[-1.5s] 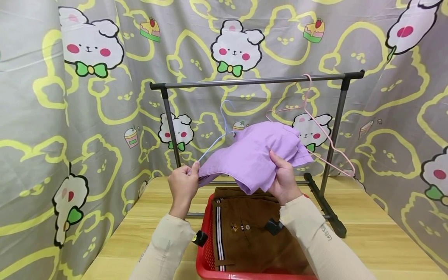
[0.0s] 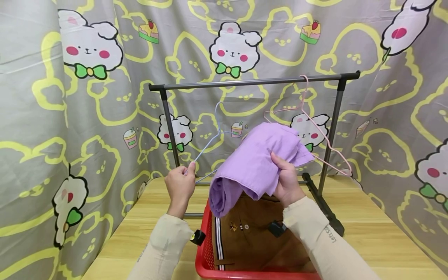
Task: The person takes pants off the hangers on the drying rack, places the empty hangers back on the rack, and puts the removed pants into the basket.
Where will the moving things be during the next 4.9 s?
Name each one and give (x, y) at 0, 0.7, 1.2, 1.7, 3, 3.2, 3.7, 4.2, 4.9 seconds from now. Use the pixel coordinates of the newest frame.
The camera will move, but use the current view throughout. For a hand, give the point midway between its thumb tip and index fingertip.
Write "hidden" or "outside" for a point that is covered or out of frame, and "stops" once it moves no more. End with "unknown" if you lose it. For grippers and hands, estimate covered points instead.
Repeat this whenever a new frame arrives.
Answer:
purple shorts: (257, 164) (254, 172) (250, 176) (244, 180) (238, 187) (240, 189) (240, 191) (236, 188) (235, 199)
light blue hanger: (219, 147) (218, 145) (218, 142) (219, 140) (217, 141) stops
left hand: (191, 172) (189, 170) (189, 168) (188, 166) (185, 166) stops
right hand: (269, 150) (263, 157) (259, 161) (253, 164) (248, 172) (248, 174) (247, 178) (244, 174) (244, 187)

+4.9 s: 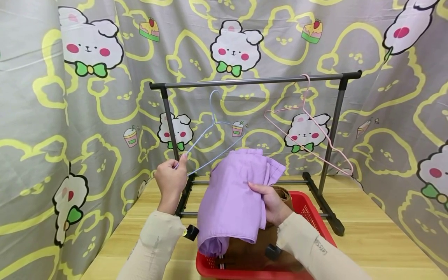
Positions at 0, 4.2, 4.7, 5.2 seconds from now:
light blue hanger: (215, 139) (210, 129) stops
left hand: (182, 164) (185, 147) (187, 148) (188, 149)

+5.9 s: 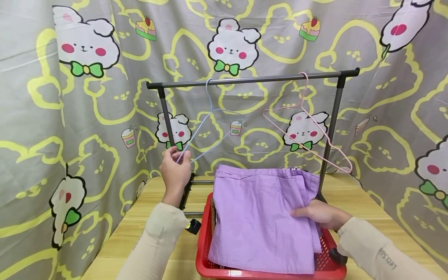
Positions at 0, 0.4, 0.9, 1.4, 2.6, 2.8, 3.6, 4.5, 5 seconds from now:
left hand: (182, 150) (179, 159) (202, 182) (226, 204) (225, 205) (224, 209) (240, 206) (242, 224) (243, 226)
right hand: (293, 214) (298, 217) (300, 218) (300, 218) (297, 214) (297, 215) (292, 182) (266, 221) (265, 229)

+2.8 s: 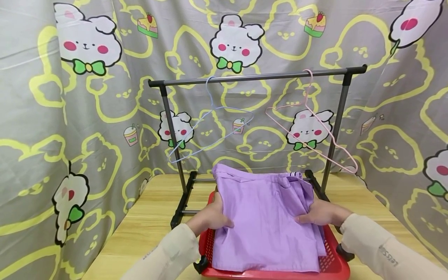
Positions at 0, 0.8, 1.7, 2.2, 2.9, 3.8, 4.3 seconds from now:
purple shorts: (267, 219) (267, 220) (264, 222) (260, 224) (258, 227) stops
left hand: (226, 208) (242, 206) (244, 223) (245, 225) (247, 215) (240, 216) (240, 219)
right hand: (300, 215) (295, 181) (268, 221) (267, 228) (268, 235) stops

